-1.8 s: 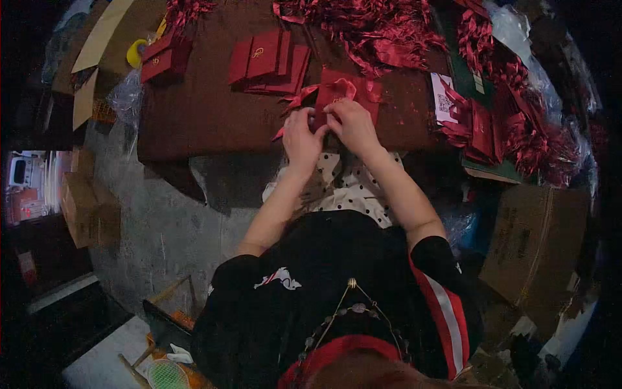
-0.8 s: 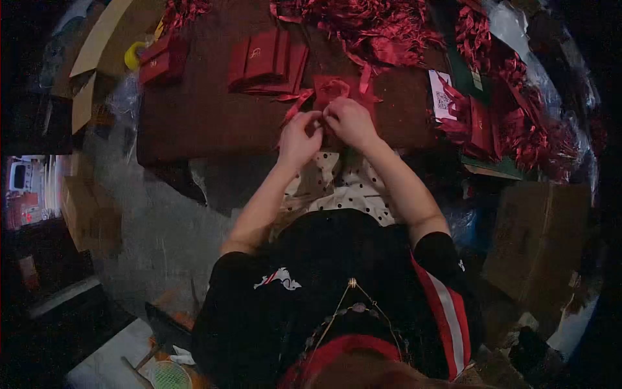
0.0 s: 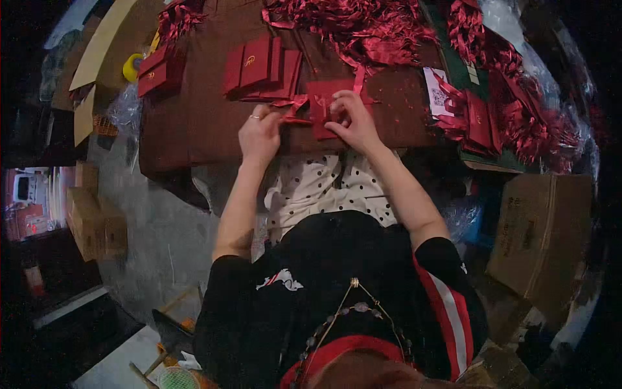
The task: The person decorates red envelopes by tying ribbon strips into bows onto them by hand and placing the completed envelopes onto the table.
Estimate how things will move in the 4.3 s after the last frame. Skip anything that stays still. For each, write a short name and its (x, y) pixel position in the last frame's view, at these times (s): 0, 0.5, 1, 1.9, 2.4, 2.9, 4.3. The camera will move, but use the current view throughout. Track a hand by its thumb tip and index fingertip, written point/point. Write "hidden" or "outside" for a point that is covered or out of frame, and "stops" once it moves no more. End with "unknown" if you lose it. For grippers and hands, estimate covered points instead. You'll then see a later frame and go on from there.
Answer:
red envelope with gold logo: (336, 108) (362, 129) (490, 120) stops
red satin ribbon: (294, 110) (313, 146) (459, 111) hidden hidden hidden hidden
red envelope with gold logo: (247, 64) (247, 64) (247, 64) (247, 66) (291, 78) (337, 110) (347, 117)
red satin ribbon: hidden hidden hidden (379, 81) (387, 111) (367, 156) (328, 108)
left hand: (278, 119)/(278, 117) (291, 144)/(287, 126) (297, 141)/(289, 125) (280, 79)/(252, 60) (293, 109)/(293, 96) (306, 120)/(295, 109) (329, 117)/(318, 97)
right hand: (328, 125)/(335, 110) (370, 160)/(360, 155) (489, 144)/(491, 130) (401, 84)/(405, 80) (425, 122)/(428, 115) (352, 107)/(354, 104) (332, 103)/(334, 99)

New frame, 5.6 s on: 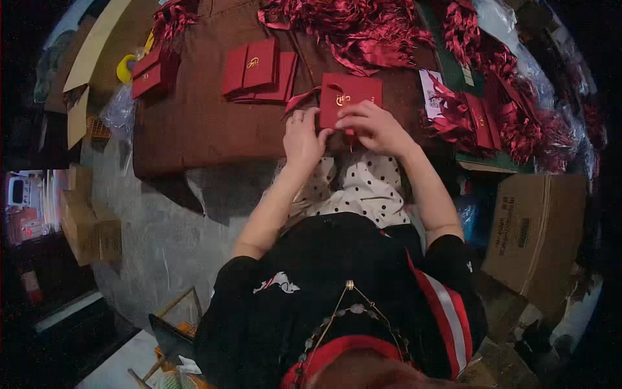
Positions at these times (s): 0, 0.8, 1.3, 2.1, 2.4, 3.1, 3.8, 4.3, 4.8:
left hand: (329, 130)/(315, 111) (329, 123)/(316, 110) (329, 126)/(321, 107) (328, 126)/(320, 112) (326, 125)/(319, 110) (325, 127)/(321, 110) (325, 125)/(318, 109) (320, 132)/(318, 114) (313, 122)/(317, 114)
right hand: (361, 136)/(342, 124) (339, 113)/(341, 108) (333, 117)/(335, 112) (334, 116)/(336, 111) (332, 117)/(334, 111) (326, 113)/(328, 107) (330, 117)/(332, 113) (331, 120)/(330, 115) (329, 122)/(333, 105)

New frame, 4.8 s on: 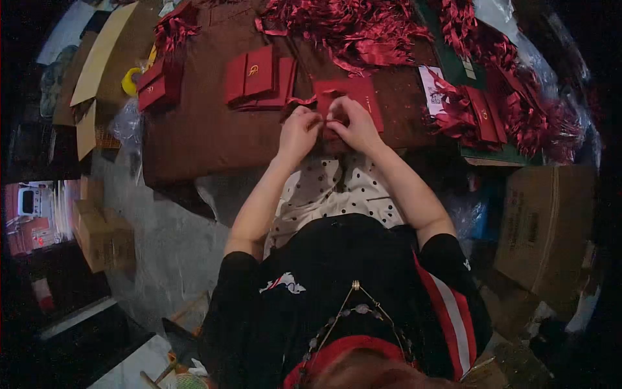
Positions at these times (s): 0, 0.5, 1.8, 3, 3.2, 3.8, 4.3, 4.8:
red envelope with gold logo: (348, 107) (347, 113) (488, 115) (488, 115) (488, 115) (483, 111) (493, 99) (498, 96)
red satin ribbon: (309, 100) (302, 121) (450, 92) (450, 92) (450, 92) hidden hidden hidden
red envelope with gold logo: (250, 74) (250, 74) (250, 74) (303, 99) (315, 102) (303, 101) stops
red satin ribbon: hidden hidden hidden (352, 124) (365, 116) (352, 115) stops
left hand: (315, 125)/(318, 117) (269, 137)/(267, 135) (274, 121)/(263, 109) (305, 126)/(308, 115) (341, 148)/(347, 125) (357, 144)/(357, 135) stops
right hand: (329, 125)/(333, 107) (345, 153)/(345, 115) (416, 105)/(409, 92) (369, 142)/(366, 136) (384, 138)/(387, 132) (476, 137)/(489, 116) (498, 133)/(500, 126) (505, 131)/(508, 125)

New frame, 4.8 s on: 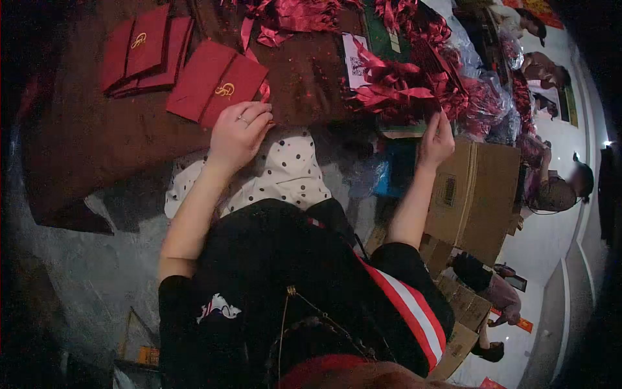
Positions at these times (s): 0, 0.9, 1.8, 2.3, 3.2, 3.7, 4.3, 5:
red envelope with gold logo: (432, 78) (411, 93) stops
red satin ribbon: (264, 90) (250, 45) (250, 45) (278, 90) (226, 65) (229, 68) (232, 75) (223, 78)
red envelope with gold logo: (442, 89) (310, 71) (208, 182) (230, 96) (246, 113) (253, 112) (259, 117) (260, 109)
left hand: (267, 125)/(268, 115) (254, 129)/(260, 111) (183, 203)/(178, 191) (213, 77)/(186, 62) (212, 90)/(199, 76) (217, 99)/(206, 82) (224, 106)/(218, 89) (226, 106)/(231, 82)
right hand: (438, 114)/(440, 108) (366, 46)/(351, 41) (278, 123)/(277, 115) (288, 124)/(287, 118) (222, 80)/(226, 75) (224, 90)/(228, 85) (230, 94)/(235, 90) (235, 89)/(238, 82)

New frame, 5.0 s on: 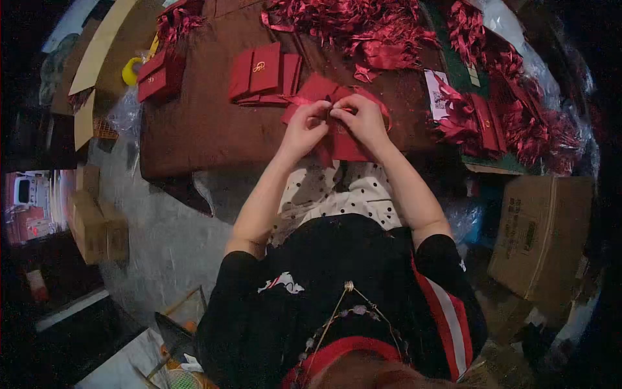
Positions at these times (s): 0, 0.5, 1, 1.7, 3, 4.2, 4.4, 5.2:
red satin ribbon: (326, 104) (328, 105) (311, 108) (345, 105) (333, 94) (321, 94) (322, 94) (321, 101)
red envelope with gold logo: (354, 130) (356, 129) (361, 124) (365, 122) (366, 120) (363, 113) (362, 112) (358, 114)
left hand: (327, 124)/(331, 107) (317, 112)/(318, 105) (347, 144)/(332, 124) (341, 145)/(326, 126) (337, 136)/(331, 123) (337, 141)/(330, 126) (338, 140)/(332, 124) (337, 136)/(333, 125)
right hand: (334, 112)/(337, 108) (340, 123)/(341, 106) (342, 123)/(340, 105) (402, 94)/(405, 89) (345, 133)/(346, 126) (341, 138)/(335, 126) (343, 132)/(339, 118) (337, 127)/(344, 121)

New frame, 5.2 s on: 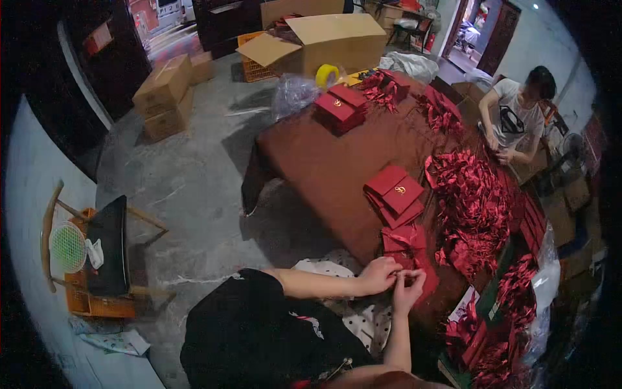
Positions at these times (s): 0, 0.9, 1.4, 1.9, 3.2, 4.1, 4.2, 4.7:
red envelope with gold logo: (402, 243) (402, 243) (402, 243) (402, 243) (402, 243) (398, 254) (395, 261) (395, 268)
red satin ribbon: (410, 249) (417, 254) (411, 258) (404, 261) (462, 297) (475, 317) stops
red envelope with gold logo: (420, 277) (418, 287) (418, 290) (418, 281) (486, 317) (483, 341) stops
left hand: (396, 276)/(400, 269) (392, 274)/(402, 271) (390, 273)/(395, 269) (391, 277)/(394, 271) (391, 264)/(400, 252) (388, 268)/(398, 250) (389, 274)/(399, 252) (391, 279)/(397, 254)
right hand: (402, 272)/(410, 273) (404, 273)/(413, 275) (400, 282)/(409, 283) (400, 293)/(424, 280) (469, 337)/(480, 322) (454, 307)/(459, 299) (456, 284)/(463, 280) (467, 268)/(474, 270)

